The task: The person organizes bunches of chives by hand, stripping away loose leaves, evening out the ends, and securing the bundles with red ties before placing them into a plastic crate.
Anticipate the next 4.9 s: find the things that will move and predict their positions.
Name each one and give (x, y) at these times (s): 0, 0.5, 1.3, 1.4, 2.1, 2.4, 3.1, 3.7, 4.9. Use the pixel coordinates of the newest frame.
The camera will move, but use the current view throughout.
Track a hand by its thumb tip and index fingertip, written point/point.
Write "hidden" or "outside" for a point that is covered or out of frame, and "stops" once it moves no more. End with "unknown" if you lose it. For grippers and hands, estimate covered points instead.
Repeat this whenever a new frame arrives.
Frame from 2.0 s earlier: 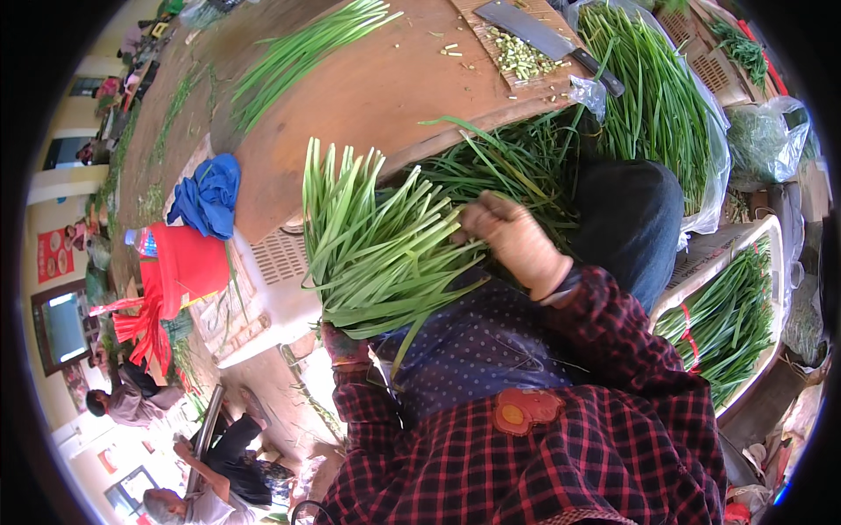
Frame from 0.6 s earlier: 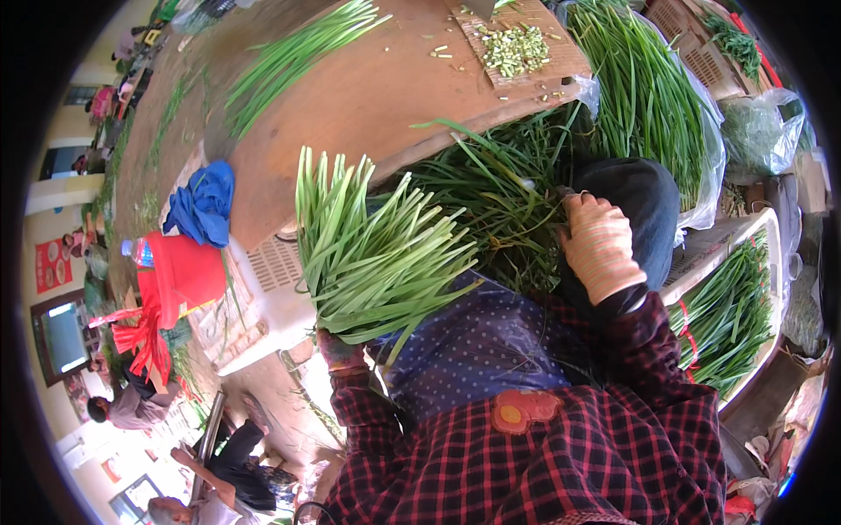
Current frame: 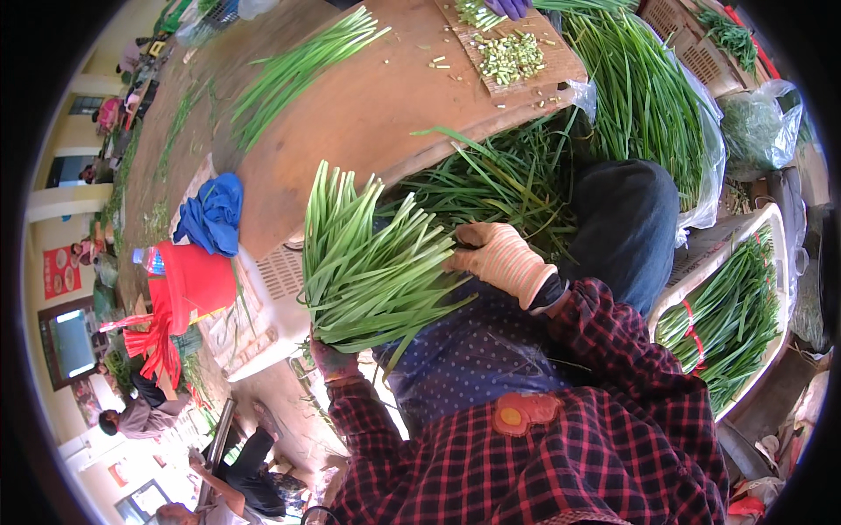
bunch of trimmed chives: (371, 273) (359, 277) (352, 238) (376, 262) (414, 307) (440, 300) (451, 298) (425, 293) (414, 297)
left hand: (312, 320)/(326, 302) (268, 322)/(283, 299) (218, 293)/(241, 267) (303, 331)/(304, 311) (307, 288)/(323, 271) (449, 293)/(426, 265) (465, 343)/(474, 297) (455, 322)/(449, 292) (440, 330)/(430, 296)
right hand: (445, 263)/(456, 239) (482, 290)/(476, 280) (497, 199)/(408, 203) (503, 191)/(422, 195) (457, 224)/(424, 225) (457, 225)/(424, 229) (457, 250)/(431, 214) (480, 234)/(486, 199) (553, 188)/(559, 174)

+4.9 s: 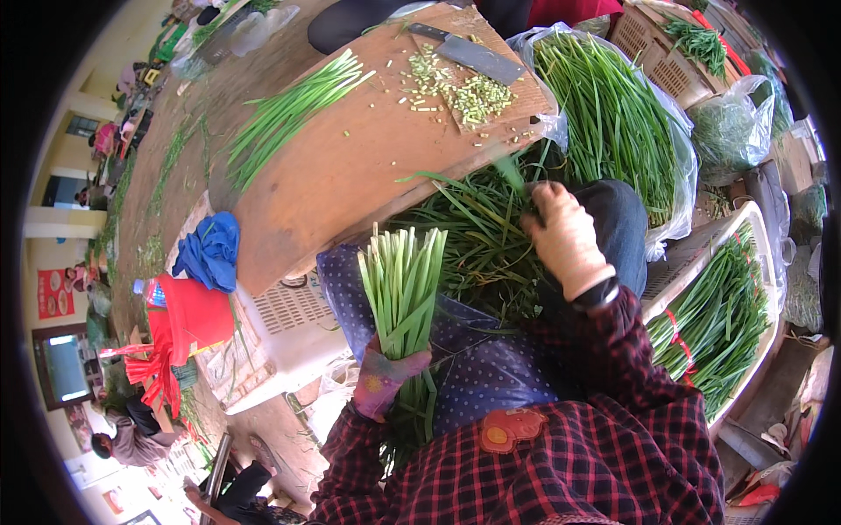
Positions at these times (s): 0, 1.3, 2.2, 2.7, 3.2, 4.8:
bunch of trimmed chives: (403, 328) (376, 321) (381, 312) (356, 315) (426, 329) (305, 212)
left hand: (430, 358)/(419, 326) (387, 351)/(354, 315) (387, 342)/(356, 302) (379, 341)/(351, 309) (437, 378)/(424, 299) (316, 273)/(354, 238)
right hand: (527, 217)/(533, 203) (416, 285)/(424, 265) (420, 297)/(431, 274) (513, 270)/(529, 228) (433, 270)/(409, 236) (355, 380)/(337, 348)

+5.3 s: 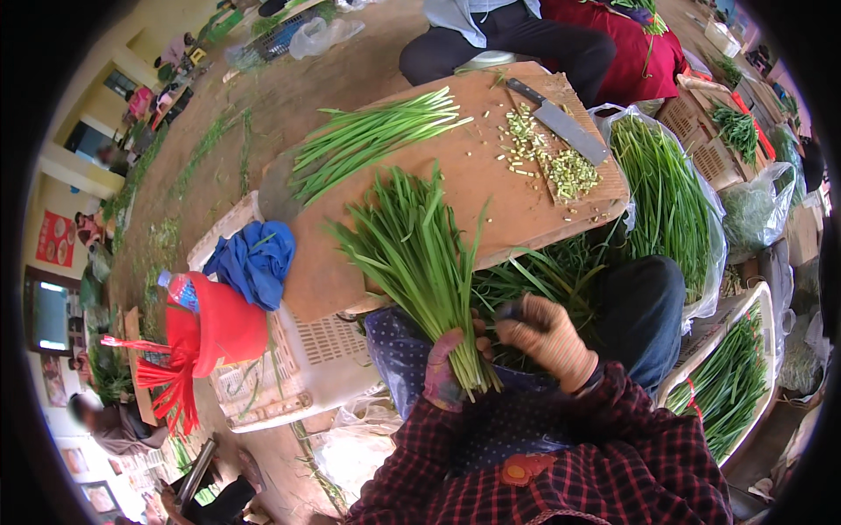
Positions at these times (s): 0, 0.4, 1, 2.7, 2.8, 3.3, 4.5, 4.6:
bunch of trimmed chives: (427, 276) (479, 241) (372, 160) (542, 190) (553, 195) (525, 217) (536, 232) (535, 201)
left hand: (457, 336)/(474, 317) (508, 351)/(511, 319) (413, 240)/(411, 209) (578, 266)/(571, 223) (588, 268)/(585, 228) (568, 281)/(561, 227) (573, 281)/(562, 243) (580, 258)/(565, 210)
right hand: (493, 345)/(490, 333) (478, 273)/(466, 249) (402, 231)/(405, 168) (623, 207)/(640, 185) (680, 198)/(691, 186) (608, 250)/(621, 224) (661, 283)/(648, 269) (578, 297)/(583, 253)

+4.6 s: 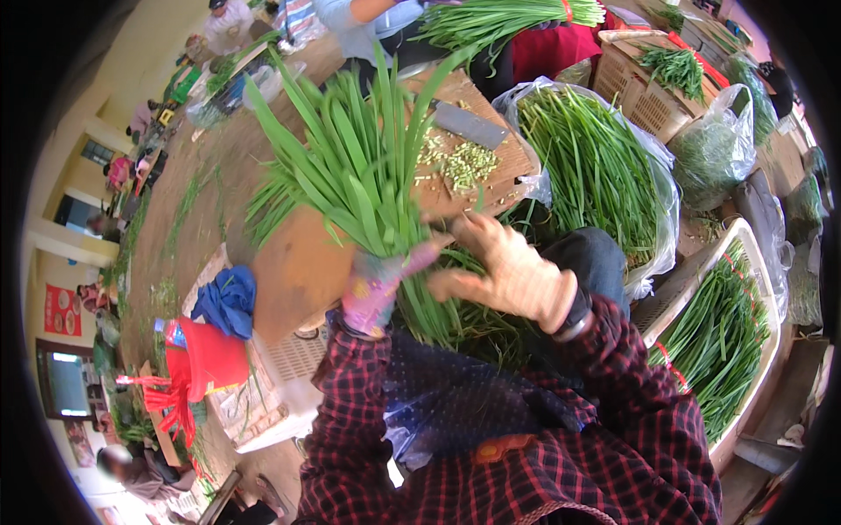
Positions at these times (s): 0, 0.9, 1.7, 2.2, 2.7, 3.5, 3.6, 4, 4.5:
bunch of trimmed chives: (374, 210) (243, 241) (324, 319) (324, 333) (321, 326) (251, 197) (249, 199) (293, 209) (342, 212)
left hand: (430, 247)/(414, 207) (260, 220)/(253, 202) (232, 305)/(239, 290) (244, 315)/(253, 309) (231, 304)/(237, 306) (305, 200)/(284, 171) (294, 194)/(279, 173) (234, 178)/(233, 169) (239, 208)/(254, 204)
right hand: (436, 283)/(450, 241) (416, 199)/(427, 180) (499, 288)/(506, 273) (422, 297)/(425, 300) (521, 298)/(521, 303) (296, 252)/(297, 224) (306, 259)/(320, 225) (443, 289)/(448, 288) (418, 322)/(411, 277)

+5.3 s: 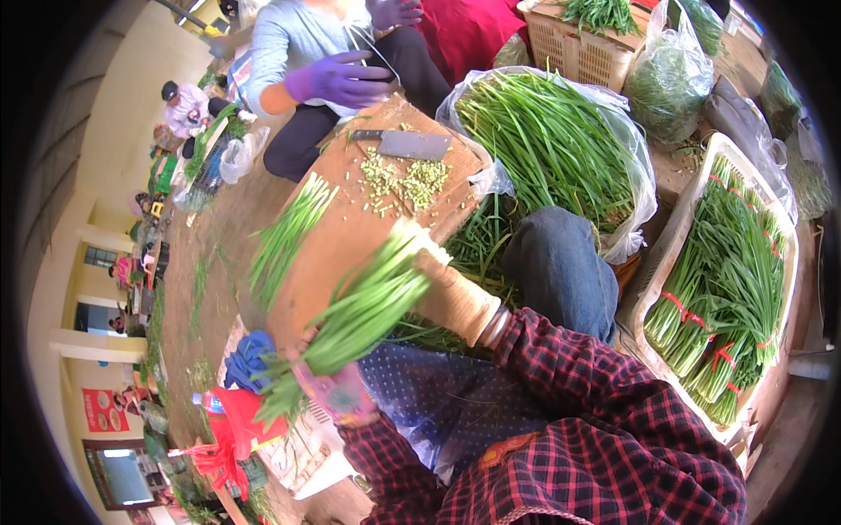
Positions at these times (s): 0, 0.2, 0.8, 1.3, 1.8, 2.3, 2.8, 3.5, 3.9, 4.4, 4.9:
bunch of trimmed chives: (355, 315) (394, 360) (422, 389) (418, 377) (384, 353) (339, 369) (405, 396) (366, 382) (273, 402) (307, 319) (302, 314)
red tie strip: hidden hidden hidden hidden hidden hidden hidden (189, 367) (323, 297) (315, 298) (316, 286)
left hand: (293, 359)/(306, 344) (348, 399)/(355, 387) (383, 427)/(384, 416) (377, 422)/(376, 410) (399, 368)/(340, 310) (401, 329)/(362, 307) (387, 352)/(369, 329) (379, 382)/(363, 358) (236, 398)/(225, 382) (323, 300)/(309, 285) (317, 298)/(304, 284)
right hand: (425, 254)/(396, 250) (453, 281)/(422, 289) (434, 295)/(428, 301) (452, 268)/(445, 281) (400, 317)/(381, 295) (293, 380)/(283, 354) (223, 438)/(214, 424) (172, 369)/(173, 355) (374, 327)/(370, 320) (366, 328)/(369, 323) (367, 325)/(371, 323)

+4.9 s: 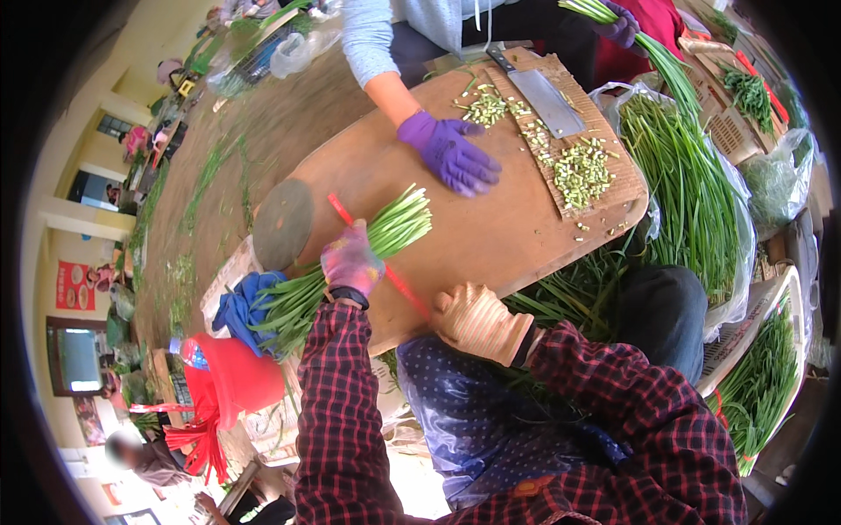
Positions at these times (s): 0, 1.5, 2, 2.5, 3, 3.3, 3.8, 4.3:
bunch of trimmed chives: (342, 266) (345, 267) (348, 263) (355, 254) (352, 273) stops
bunch of untrimmed chives: hidden hidden hidden hidden (658, 178) (662, 186) (670, 198) (674, 191)
left hand: (372, 255)/(361, 232) (388, 275)/(364, 218) (371, 269)/(359, 219) (403, 263)/(378, 188) (681, 176)/(638, 153) (677, 173)/(616, 158) (654, 168)/(628, 148) (673, 159)/(641, 136)
right hand: (444, 322)/(447, 319) (399, 221)/(413, 176) (404, 282)/(401, 251) (705, 278)/(714, 256) (660, 185)/(689, 165) (663, 189)/(666, 194) (659, 148)/(667, 138) (661, 138)/(657, 133)

